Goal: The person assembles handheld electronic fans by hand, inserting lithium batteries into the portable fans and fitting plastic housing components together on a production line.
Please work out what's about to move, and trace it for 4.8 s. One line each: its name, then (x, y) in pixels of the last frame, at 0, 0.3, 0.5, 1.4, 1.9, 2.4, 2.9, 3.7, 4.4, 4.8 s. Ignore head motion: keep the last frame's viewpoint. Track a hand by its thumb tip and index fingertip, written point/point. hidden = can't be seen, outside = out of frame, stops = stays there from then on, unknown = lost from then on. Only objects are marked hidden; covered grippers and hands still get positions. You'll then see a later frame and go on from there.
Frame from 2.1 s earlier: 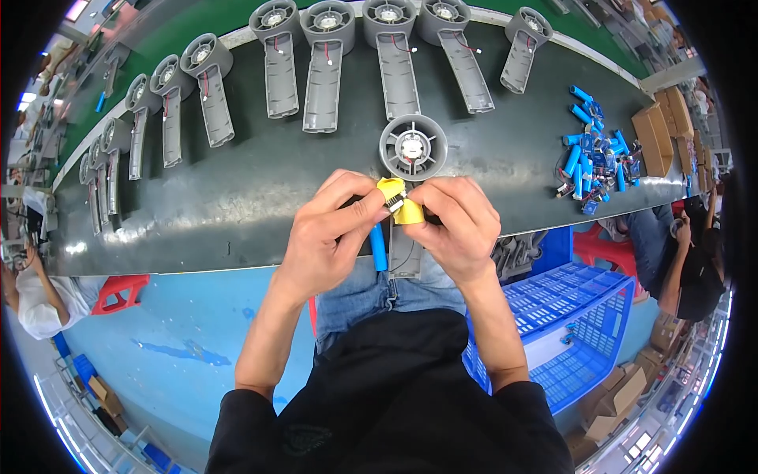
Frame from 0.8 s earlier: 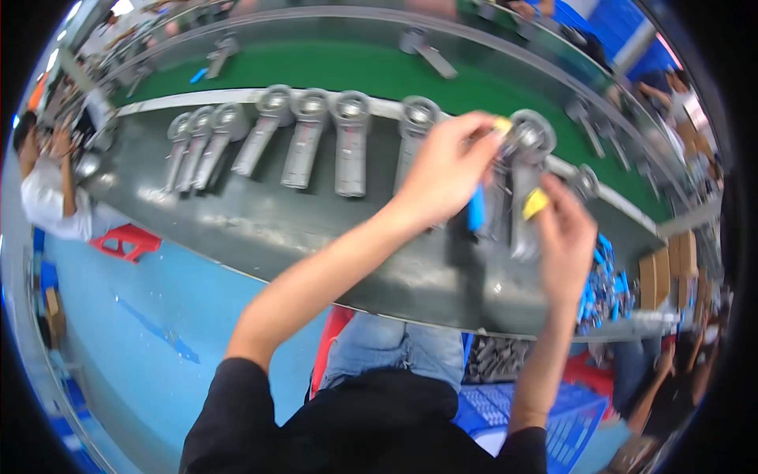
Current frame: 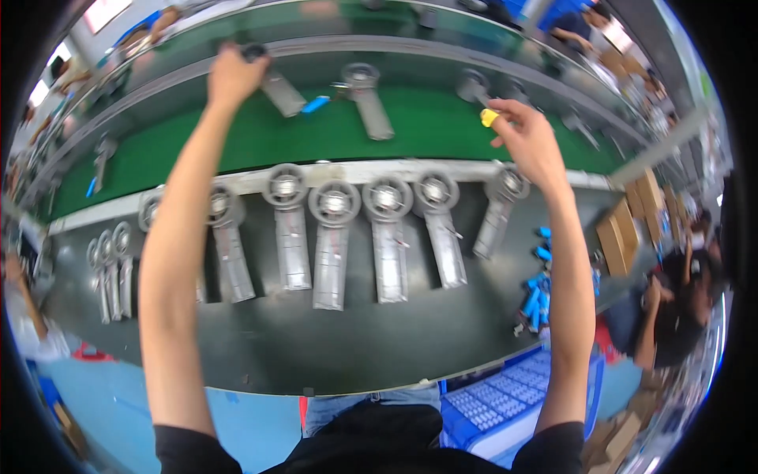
gray fan housing: (272, 81) (314, 226) (384, 347) (403, 349) stops
blue battery with circuit board: hidden hidden hidden (386, 419) (382, 399) (378, 384) (378, 384) (374, 390) (376, 386) (371, 391)
left hand: (272, 59)/(243, 51) (325, 206)/(303, 140) (387, 333)/(376, 285) (381, 375)/(383, 349) (390, 360)/(389, 354) (369, 353)/(370, 332) (370, 354)/(376, 342) (373, 352)/(383, 340) (367, 350)/(385, 341) (368, 354)/(386, 346)
right hand: (499, 123)/(495, 110) (579, 246)/(576, 235) (568, 253)/(572, 238) (437, 363)/(431, 325) (410, 361)/(407, 349) (395, 350)/(402, 342) (394, 351)/(401, 344) (399, 345)/(406, 341) stops

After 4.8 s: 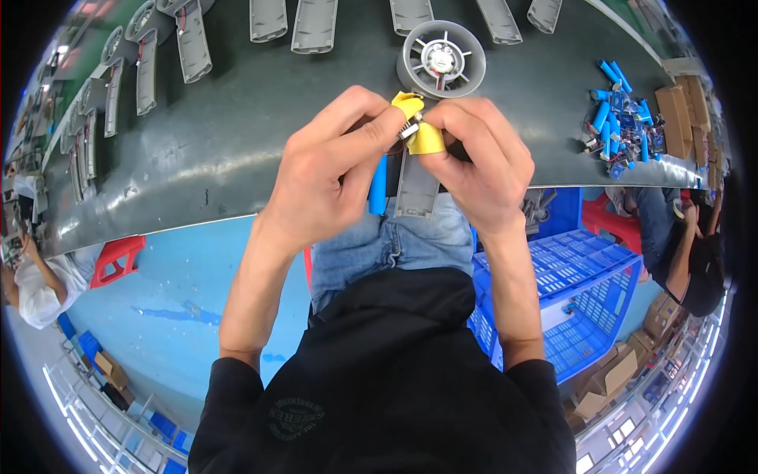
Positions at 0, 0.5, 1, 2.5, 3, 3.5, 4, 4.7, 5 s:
blue battery with circuit board: (378, 185) (380, 170) outside hidden hidden hidden hidden hidden hidden
blue battery with circuit board: hidden hidden hidden (638, 113) (664, 105) (500, 173) (435, 175) (376, 179) (373, 166)
left hand: (376, 138)/(404, 118) (383, 119)/(393, 95) outside (424, 119)/(423, 51) (449, 77)/(454, 31) (531, 122)/(529, 15) (416, 168)/(426, 138) (372, 142)/(364, 79) (369, 144)/(375, 113)
right hand: (426, 128)/(436, 115) (440, 158)/(464, 106) outside (655, 120)/(656, 122) (668, 98)/(668, 85) (587, 111)/(577, 63) (480, 162)/(471, 133) (424, 132)/(435, 111) (416, 134)/(429, 116)

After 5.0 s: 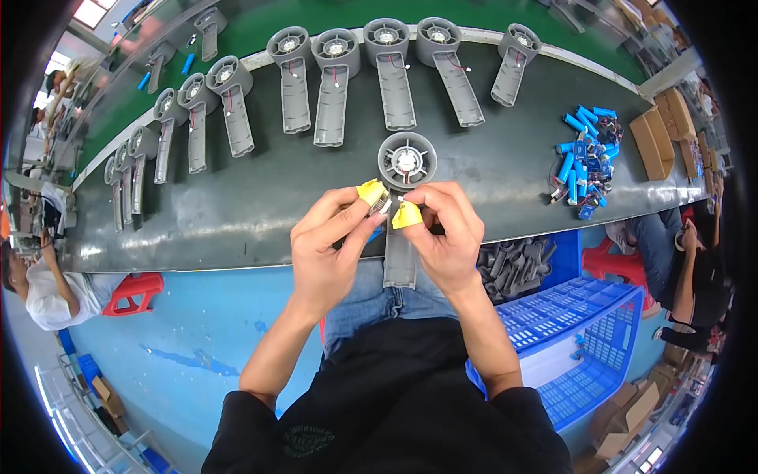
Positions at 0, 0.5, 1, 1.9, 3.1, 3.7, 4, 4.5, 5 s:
gray fan housing: hidden hidden hidden hidden (233, 29) (317, 134) (389, 204) stops
blue battery with circuit board: (374, 235) (380, 226) (377, 236) (373, 235) (261, 13) stops
blue battery with circuit board: hidden hidden hidden hidden hidden (602, 122) (612, 152) (615, 151) (590, 168)
left hand: (370, 218)/(373, 195) (377, 223)/(385, 202) (377, 222)/(379, 208) (375, 212)/(382, 194) outside/(243, 1) (314, 114)/(292, 41) (396, 189)/(380, 132) (404, 189)/(391, 134) (407, 189)/(396, 135)
right hand: (404, 210)/(411, 196) (404, 210)/(412, 195) (400, 211)/(409, 199) (404, 208)/(411, 192) outside (621, 139)/(618, 134) (637, 138)/(635, 125) (646, 142)/(646, 128) (617, 145)/(610, 133)

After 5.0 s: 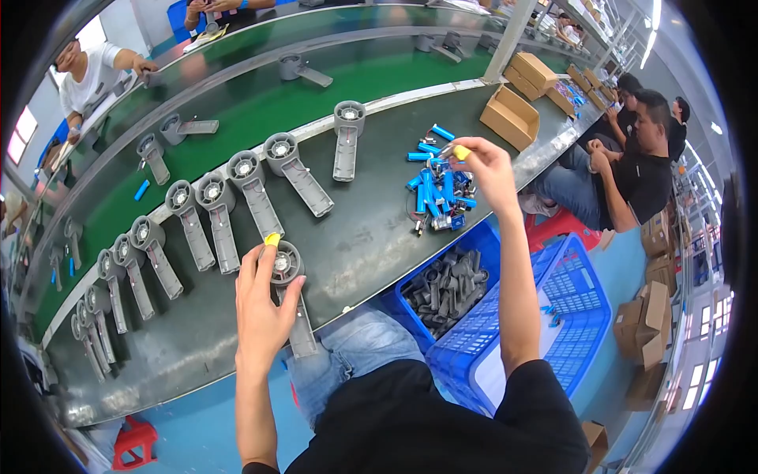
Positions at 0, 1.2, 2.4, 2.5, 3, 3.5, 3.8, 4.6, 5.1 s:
gray fan housing: (291, 296) (293, 295) (293, 295) (293, 295) (293, 295) (293, 295) (293, 295) (189, 140) (149, 154)
gray fan housing: (187, 127) (187, 127) (187, 127) (187, 127) (187, 127) (187, 127) (187, 127) (187, 127) (124, 191)
blue battery with circuit board: (448, 184) (227, 330) (275, 310) (276, 311) (278, 315) (274, 314) (272, 313) (177, 232) (138, 187)
left hand: (299, 281)/(274, 245) (296, 323)/(284, 310) (286, 312)/(277, 300) (288, 310)/(279, 296) (288, 315)/(282, 300) (285, 315)/(283, 299) (288, 317)/(286, 302) (169, 154)/(166, 142) (122, 176)/(102, 174)
right hand: (462, 150)/(453, 145) (337, 290)/(324, 278) (299, 299)/(295, 286) (299, 298)/(295, 286) (301, 299)/(299, 289) (302, 299)/(301, 292) (304, 301)/(302, 293) (209, 148)/(209, 132) (204, 135)/(203, 121)

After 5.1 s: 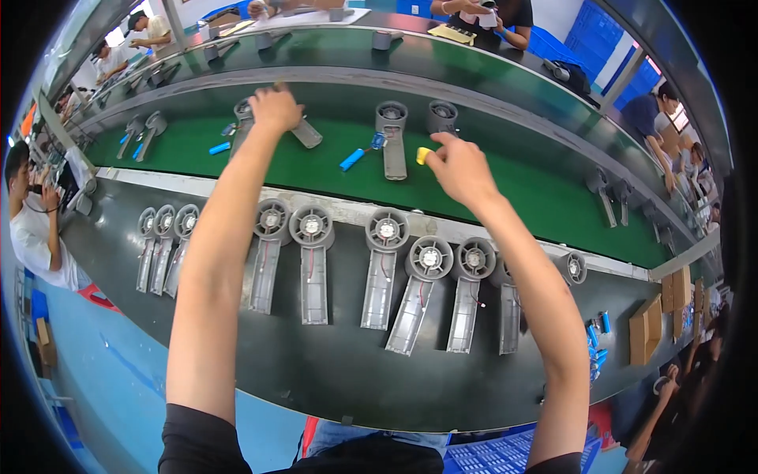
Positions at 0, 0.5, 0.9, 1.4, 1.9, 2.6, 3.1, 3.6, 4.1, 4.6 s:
gray fan housing: (296, 123) (300, 162) (419, 395) (431, 396) stops
blue battery with circuit board: hidden (610, 323) (591, 326) (613, 322) (435, 459) (419, 404) (404, 402) (388, 412) (400, 405) (401, 405)
left hand: (304, 107)/(282, 86) (299, 132)/(289, 85) (438, 395)/(451, 363) (450, 389)/(461, 363) (445, 418)/(463, 400) (418, 395)/(442, 392) (423, 392)/(427, 381) (409, 398)/(411, 384) (416, 398)/(424, 390) (409, 403)/(417, 395)
right hand: (435, 156)/(439, 137) (633, 315)/(632, 305) (600, 326)/(594, 306) (625, 324)/(629, 312) (477, 416)/(475, 392) (456, 398)/(479, 368) (440, 396)/(443, 391) (438, 393)/(446, 388) (434, 397)/(444, 390) (431, 399)/(442, 398)

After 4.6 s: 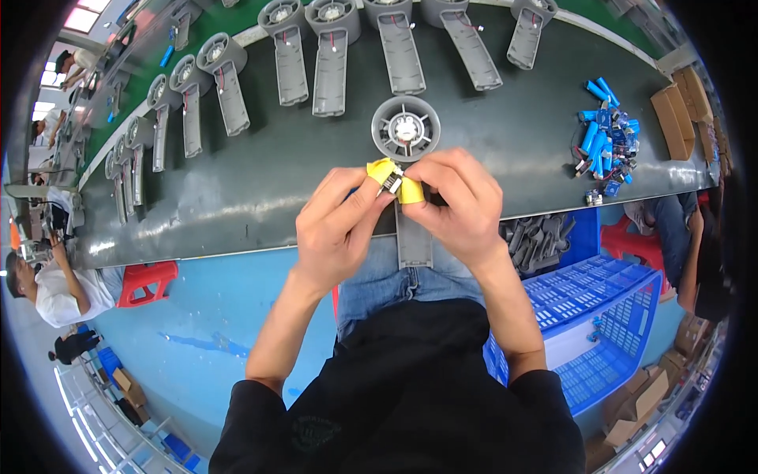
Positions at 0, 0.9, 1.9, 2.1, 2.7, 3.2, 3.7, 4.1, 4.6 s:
gray fan housing: (410, 178) (410, 178) outside outside outside stops
gray fan housing: outside outside outside outside (157, 25) (262, 107) (421, 181) (420, 179) (412, 215)
blue battery with circuit board: (361, 193) (361, 189) (267, 9) outside (219, 3) stops
blue battery with circuit board: hidden hidden hidden hidden hidden hidden (629, 128) (626, 140) (449, 201)
left hand: (383, 198)/(382, 177) (379, 195)/(386, 178) outside outside (182, 17)/(162, 10) (305, 116)/(260, 42) (431, 162)/(405, 106) (434, 162)/(408, 104) (456, 164)/(448, 66)
right hand: (410, 184)/(416, 170) (413, 184)/(416, 173) outside outside outside (609, 105)/(612, 91) (642, 116)/(643, 103) (630, 145)/(634, 122) (508, 188)/(503, 111)

